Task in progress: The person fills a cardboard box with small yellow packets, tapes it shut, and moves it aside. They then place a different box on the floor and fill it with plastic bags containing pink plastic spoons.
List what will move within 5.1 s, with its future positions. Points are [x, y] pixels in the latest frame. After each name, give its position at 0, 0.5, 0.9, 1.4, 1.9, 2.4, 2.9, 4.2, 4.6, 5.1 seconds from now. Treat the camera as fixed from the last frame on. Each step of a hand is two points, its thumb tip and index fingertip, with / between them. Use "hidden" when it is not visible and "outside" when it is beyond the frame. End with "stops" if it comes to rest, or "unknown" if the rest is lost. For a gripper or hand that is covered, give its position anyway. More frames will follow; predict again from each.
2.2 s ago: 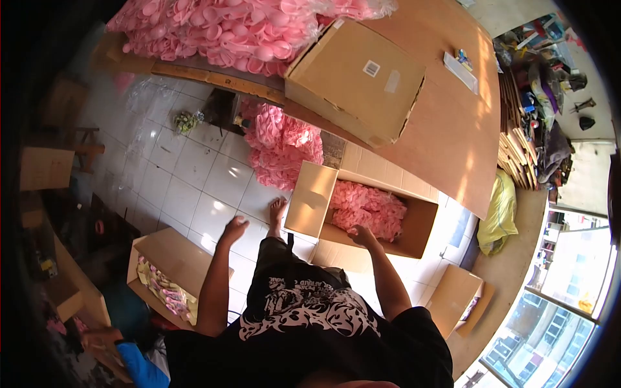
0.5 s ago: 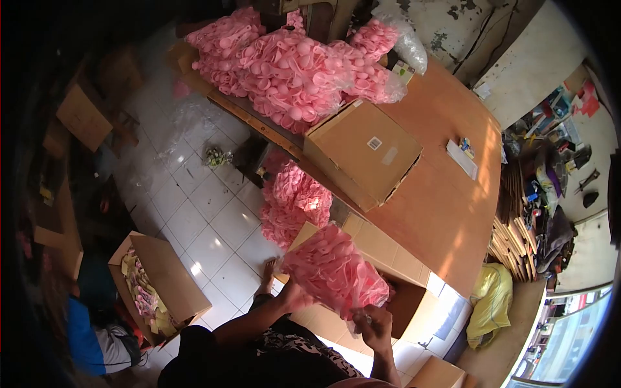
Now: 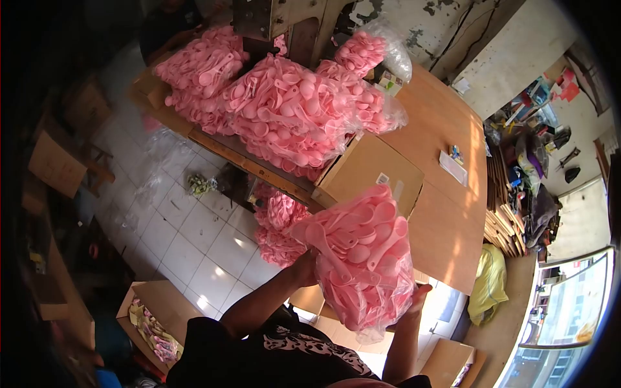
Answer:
clear bag of pink spoons: [359, 262] [342, 284] [321, 307] [446, 236] [395, 46] [345, 70] [350, 81] hidden hidden hidden
left hand: [311, 241]/[342, 237] [339, 236]/[354, 254] [346, 263]/[354, 274] [286, 232]/[303, 236] [248, 297]/[248, 298] [242, 288]/[243, 289] [246, 292]/[246, 292] [293, 370]/[290, 368] [294, 339]/[296, 339] [290, 380]/[286, 378]
right hand: [428, 286]/[393, 260] [434, 246]/[386, 234] [355, 313]/[348, 282] [505, 264]/[505, 247] [456, 49]/[443, 41] [377, 88]/[371, 89] [387, 98]/[402, 92] [369, 303]/[374, 292] [354, 289]/[359, 275] [364, 290]/[363, 289]

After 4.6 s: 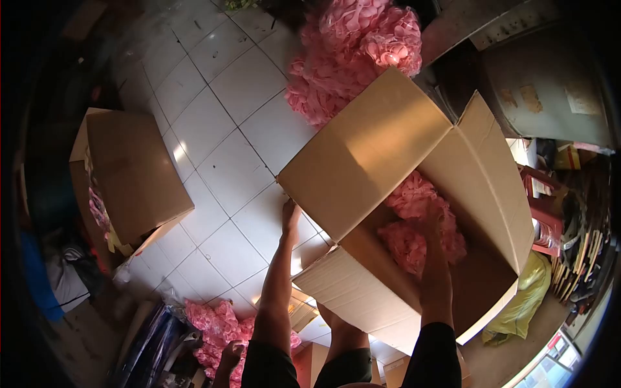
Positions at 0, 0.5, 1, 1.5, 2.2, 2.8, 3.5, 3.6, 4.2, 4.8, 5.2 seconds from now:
clear bag of pink spoons: [415, 197] [428, 215] hidden hidden hidden hidden hidden hidden hidden hidden hidden
clear bag of pink spoons: [408, 244] [432, 263] hidden hidden hidden hidden hidden hidden hidden hidden hidden
left hand: [271, 261]/[277, 260] [223, 338]/[221, 329] [225, 340]/[222, 312] [153, 226]/[163, 221] [133, 218]/[143, 212] unknown
right hand: [417, 216]/[435, 196] [450, 230]/[449, 227] unknown

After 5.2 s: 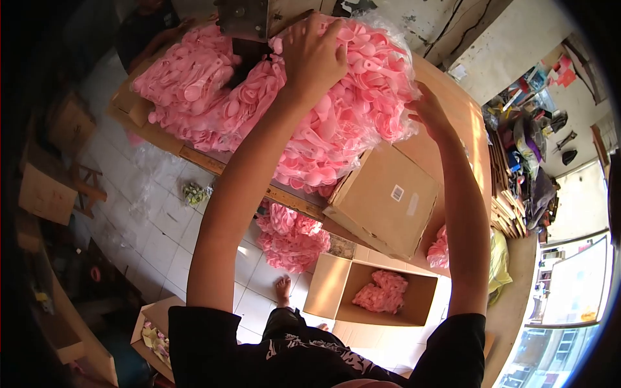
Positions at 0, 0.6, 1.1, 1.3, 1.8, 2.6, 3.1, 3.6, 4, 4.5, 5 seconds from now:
clear bag of pink spoons: [367, 53] [380, 92] [380, 92] [380, 92] [380, 92] hidden hidden hidden hidden hidden hidden
clear bag of pink spoons: [440, 249] [440, 249] [459, 246] [469, 249] [467, 191] [296, 86] [340, 79] [355, 91] [369, 116] hidden hidden
left hand: [339, 47]/[338, 17] [383, 87]/[380, 48] [326, 300]/[341, 278] [308, 319]/[317, 298] [326, 233]/[321, 170] [269, 65]/[225, 42] [333, 55]/[318, 36] [367, 65]/[353, 26] [383, 137]/[385, 93] [341, 337]/[339, 330] [318, 372]/[314, 368]
right hand: [407, 101]/[411, 80] [499, 217]/[507, 218] [467, 245]/[459, 240] [487, 244]/[479, 236] [534, 179]/[520, 140] [354, 127]/[340, 84] [398, 94]/[406, 84] [454, 282]/[462, 275] [413, 334]/[414, 330] [403, 327]/[404, 323] [395, 319]/[397, 315]

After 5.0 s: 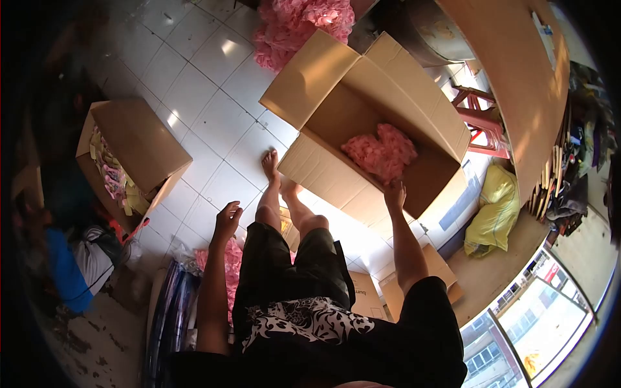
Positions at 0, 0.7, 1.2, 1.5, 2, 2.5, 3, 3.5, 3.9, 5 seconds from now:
clear bag of pink spoons: [365, 153] [362, 153] [365, 153] [369, 153] [404, 172] [583, 202] hidden [564, 39] [561, 35] hidden
clear bag of pink spoons: [397, 145] [392, 144] [391, 142] [389, 145] [433, 201] [547, 328] hidden hidden hidden hidden
left hand: [241, 208]/[239, 201] [263, 268]/[261, 266] [252, 257]/[251, 254] [246, 250]/[244, 246] [233, 225]/[232, 219] [187, 171]/[190, 167] [187, 167]/[191, 165] [198, 39]/[201, 40] [211, 46]/[215, 48] [197, 47]/[201, 49]
right hand: [388, 182]/[392, 178] [380, 174]/[385, 168] [383, 166]/[389, 164] [395, 168]/[394, 166] [453, 217]/[453, 211] unknown

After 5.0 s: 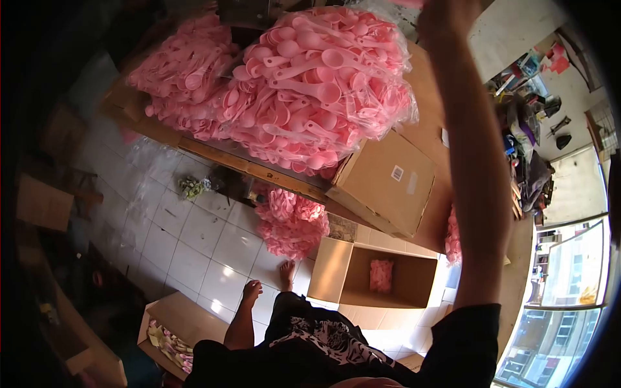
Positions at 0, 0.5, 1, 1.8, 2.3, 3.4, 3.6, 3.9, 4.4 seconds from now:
clear bag of pink spoons: [408, 4] [347, 44] [347, 44] [347, 44] [347, 44] hidden hidden hidden hidden
clear bag of pink spoons: [453, 236] [453, 236] [467, 229] [498, 162] [437, 122] hidden hidden hidden hidden
left hand: [260, 280]/[260, 279] [265, 280]/[265, 279] [270, 290]/[268, 288] [276, 315]/[274, 313] [272, 306]/[269, 303] [311, 358]/[307, 354] [317, 372]/[314, 370] [339, 385]/[337, 383] [330, 328]/[327, 329]
right hand: outside [360, 71]/[375, 53] [469, 251]/[457, 248] [531, 136]/[527, 131] [468, 80]/[463, 74] [395, 314]/[397, 299] [390, 309]/[388, 304] [386, 314]/[386, 307] [388, 289]/[386, 286]

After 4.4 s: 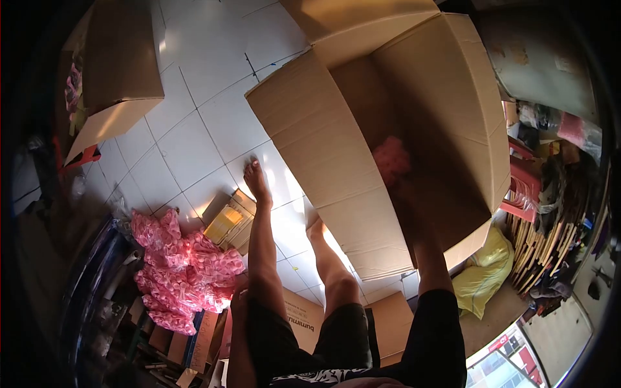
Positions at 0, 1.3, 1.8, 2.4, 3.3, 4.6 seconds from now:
small clear bag of pink spoons: [390, 161] [390, 165] [475, 226] [436, 359] [507, 346] hidden
large open cardboard box: [393, 145] [393, 145] [414, 140] [420, 187] [442, 225] [442, 225]
left hand: [256, 159]/[253, 160] [277, 257]/[273, 250] [426, 231]/[381, 205] [405, 254]/[392, 231] [419, 313]/[413, 299] [503, 279]/[496, 274]
right hand: [393, 184]/[393, 178] [387, 180]/[384, 179] [502, 284]/[500, 289] [450, 371]/[447, 375] [513, 363]/[513, 364] unknown

